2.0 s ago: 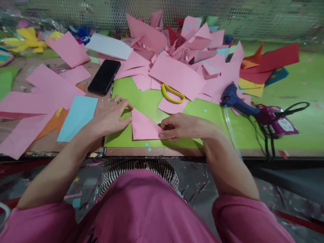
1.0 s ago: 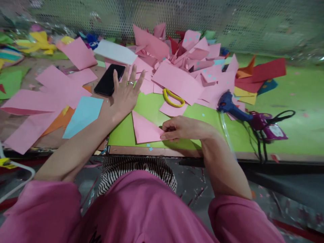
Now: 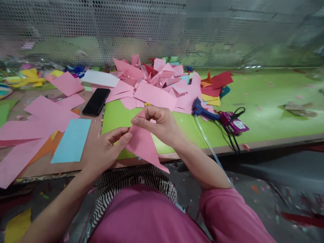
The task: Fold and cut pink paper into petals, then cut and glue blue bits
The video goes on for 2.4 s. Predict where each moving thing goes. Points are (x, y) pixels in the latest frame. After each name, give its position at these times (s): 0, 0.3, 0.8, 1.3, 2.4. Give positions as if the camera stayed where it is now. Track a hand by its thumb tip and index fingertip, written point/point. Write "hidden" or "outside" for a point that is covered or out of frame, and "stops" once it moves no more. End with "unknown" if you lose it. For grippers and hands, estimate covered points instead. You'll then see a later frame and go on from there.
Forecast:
folded pink paper: (143, 143) (136, 146) (121, 152) (126, 129) (120, 125)
left hand: (132, 134)/(133, 136) (128, 134)/(127, 140) (134, 124)/(132, 125) (130, 128)/(125, 126) (125, 124)/(124, 119)
right hand: (128, 119)/(141, 127) (152, 96)/(151, 106) (138, 137)/(130, 130) (147, 124)/(149, 129) (157, 105)/(162, 96)

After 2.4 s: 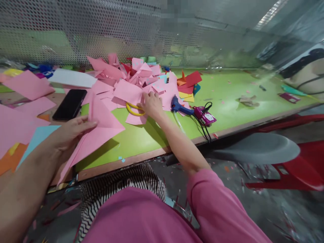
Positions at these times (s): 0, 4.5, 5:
folded pink paper: (99, 127) (60, 76) (59, 76)
scissors with yellow and red handles: (134, 109) (115, 123) (115, 123)
left hand: (103, 125)/(103, 120) (80, 86)/(74, 96) (79, 86)/(73, 91)
right hand: (138, 103)/(143, 94) (99, 126)/(111, 134) unknown

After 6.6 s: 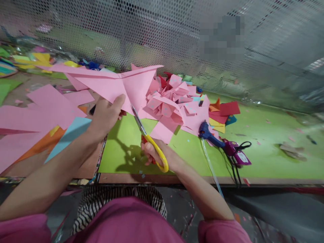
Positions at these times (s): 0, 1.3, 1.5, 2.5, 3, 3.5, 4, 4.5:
folded pink paper: (120, 86) (128, 93) (132, 98) (138, 103) (142, 111) (135, 116) stops
scissors with yellow and red handles: (148, 138) (150, 137) (151, 136) (154, 134) (155, 143) (153, 144) (155, 143) (156, 143)
left hand: (124, 96)/(122, 106) (133, 103)/(128, 121) (136, 106)/(130, 119) (144, 112)/(138, 126) (113, 97)/(114, 104) (127, 110)/(123, 114) (129, 111)/(124, 115) (130, 112)/(125, 116)
right hand: (141, 143)/(146, 152) (141, 139)/(147, 150) (145, 136)/(146, 149) (148, 133)/(145, 147) (143, 149)/(155, 154) (140, 152)/(153, 155) (143, 149)/(156, 156) (144, 148)/(156, 157)

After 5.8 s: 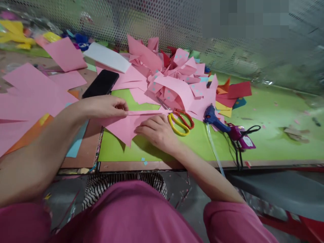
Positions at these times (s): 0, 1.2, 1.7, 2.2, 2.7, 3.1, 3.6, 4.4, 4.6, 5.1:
folded pink paper: (128, 124) (127, 129) (128, 128) (131, 127) (132, 126) (134, 125) (134, 126) (128, 127) (127, 128) (128, 125)
right hand: (140, 131)/(136, 130) (138, 129)/(136, 130) (138, 128)/(137, 129) (142, 133)/(137, 130) (141, 139)/(137, 136) (140, 142)/(136, 137) (144, 143)/(141, 134) (138, 143)/(133, 142) (136, 150)/(131, 148) (137, 140)/(132, 134)

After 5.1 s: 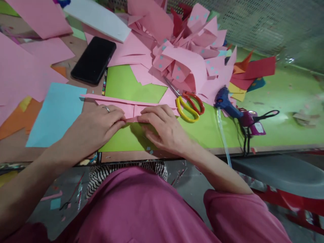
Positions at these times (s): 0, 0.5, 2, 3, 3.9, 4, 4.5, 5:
left hand: (124, 119)/(122, 123) (125, 113)/(127, 109) (123, 117)/(130, 115) (118, 126)/(132, 118) (117, 126)/(131, 117) (117, 126)/(132, 117) (119, 120)/(132, 109) (107, 125)/(120, 116)
right hand: (143, 128)/(136, 121) (138, 125)/(132, 116) (144, 122)/(138, 118) (145, 121)/(138, 117) (142, 125)/(134, 120) (142, 125)/(134, 120) (139, 126)/(132, 119) (138, 127)/(132, 120)

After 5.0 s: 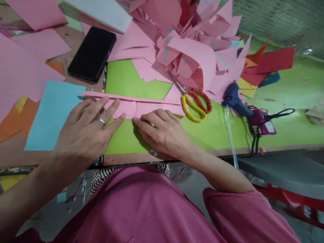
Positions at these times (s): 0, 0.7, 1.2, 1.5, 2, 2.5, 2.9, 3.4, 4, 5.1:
left hand: (108, 126)/(122, 116) (124, 114)/(129, 109) (121, 116)/(130, 111) (124, 114)/(132, 110) (124, 116)/(131, 112) (126, 123)/(134, 114) (131, 128)/(134, 116) (132, 130)/(134, 114) (132, 128)/(132, 111) (103, 123)/(107, 109)
right hand: (141, 128)/(135, 120) (140, 128)/(136, 118) (139, 129)/(135, 119) (139, 130)/(136, 117) (143, 125)/(142, 118) (143, 125)/(141, 118) (143, 125)/(142, 115) (144, 124)/(141, 116) (144, 124)/(141, 116) (135, 128)/(134, 114)

